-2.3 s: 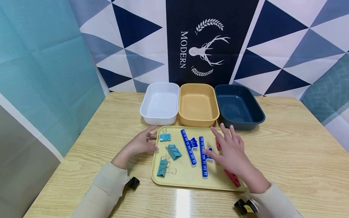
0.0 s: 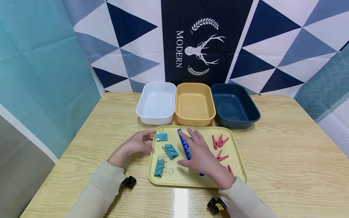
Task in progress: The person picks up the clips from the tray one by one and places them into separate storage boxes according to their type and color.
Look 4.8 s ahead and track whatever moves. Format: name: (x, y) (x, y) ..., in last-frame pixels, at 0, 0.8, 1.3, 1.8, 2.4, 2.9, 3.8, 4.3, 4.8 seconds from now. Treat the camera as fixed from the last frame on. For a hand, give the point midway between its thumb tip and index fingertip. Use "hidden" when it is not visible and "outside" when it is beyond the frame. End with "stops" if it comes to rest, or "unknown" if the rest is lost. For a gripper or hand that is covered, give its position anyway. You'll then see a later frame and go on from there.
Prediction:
teal binder clip: (171, 151) (171, 151) (171, 151) (171, 151) (169, 152) (170, 150) (170, 147) (170, 144) (171, 141)
right hand: (184, 146) (178, 149) (175, 151) (172, 151) (171, 153) (172, 153) (173, 149) (174, 146) (174, 143)

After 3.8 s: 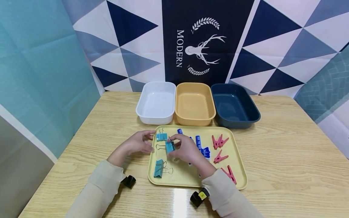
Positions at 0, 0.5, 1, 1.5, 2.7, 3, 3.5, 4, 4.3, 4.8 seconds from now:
teal binder clip: (170, 147) (170, 144) (171, 141) (169, 139) (168, 131) (167, 129) (165, 126) (165, 124) (164, 124) (163, 121)
right hand: (173, 149) (174, 146) (174, 143) (172, 139) (171, 132) (170, 130) (169, 127) (168, 125) (168, 124) (167, 122)

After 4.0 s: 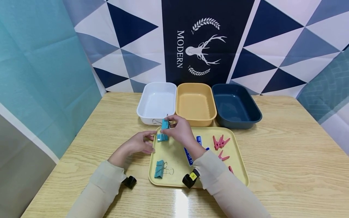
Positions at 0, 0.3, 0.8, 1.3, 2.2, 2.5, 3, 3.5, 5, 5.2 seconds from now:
teal binder clip: (165, 125) (165, 124) (164, 122) (164, 119) (163, 113) (164, 111) (164, 109) (163, 110) (158, 114) (158, 114)
right hand: (169, 125) (168, 125) (168, 122) (168, 119) (168, 113) (168, 112) (169, 109) (169, 105) (171, 107) (172, 108)

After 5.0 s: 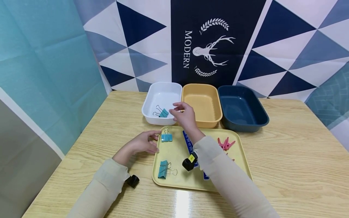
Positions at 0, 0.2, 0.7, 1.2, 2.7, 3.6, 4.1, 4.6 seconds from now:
right hand: (177, 107) (177, 109) (178, 112) (179, 115) (171, 130) (173, 128) stops

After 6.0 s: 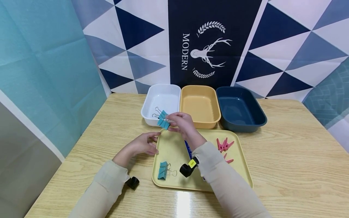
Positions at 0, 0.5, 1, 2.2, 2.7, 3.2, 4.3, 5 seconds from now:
teal binder clip: (164, 124) (167, 119) (167, 115) (166, 109) stops
right hand: (173, 117) (177, 111) (176, 108) (178, 103) (179, 106) (178, 110) (175, 117) (173, 122)

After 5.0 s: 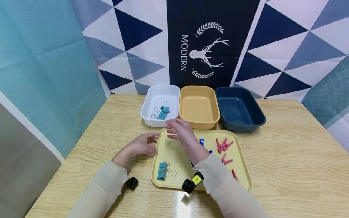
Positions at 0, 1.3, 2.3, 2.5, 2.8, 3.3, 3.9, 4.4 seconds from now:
teal binder clip: (162, 171) (162, 171) (162, 171) (162, 171) (162, 171) (163, 171) (161, 166) (162, 159)
right hand: (172, 122) (168, 135) (167, 158) (167, 163) (169, 168) (168, 166) (168, 159) (170, 152)

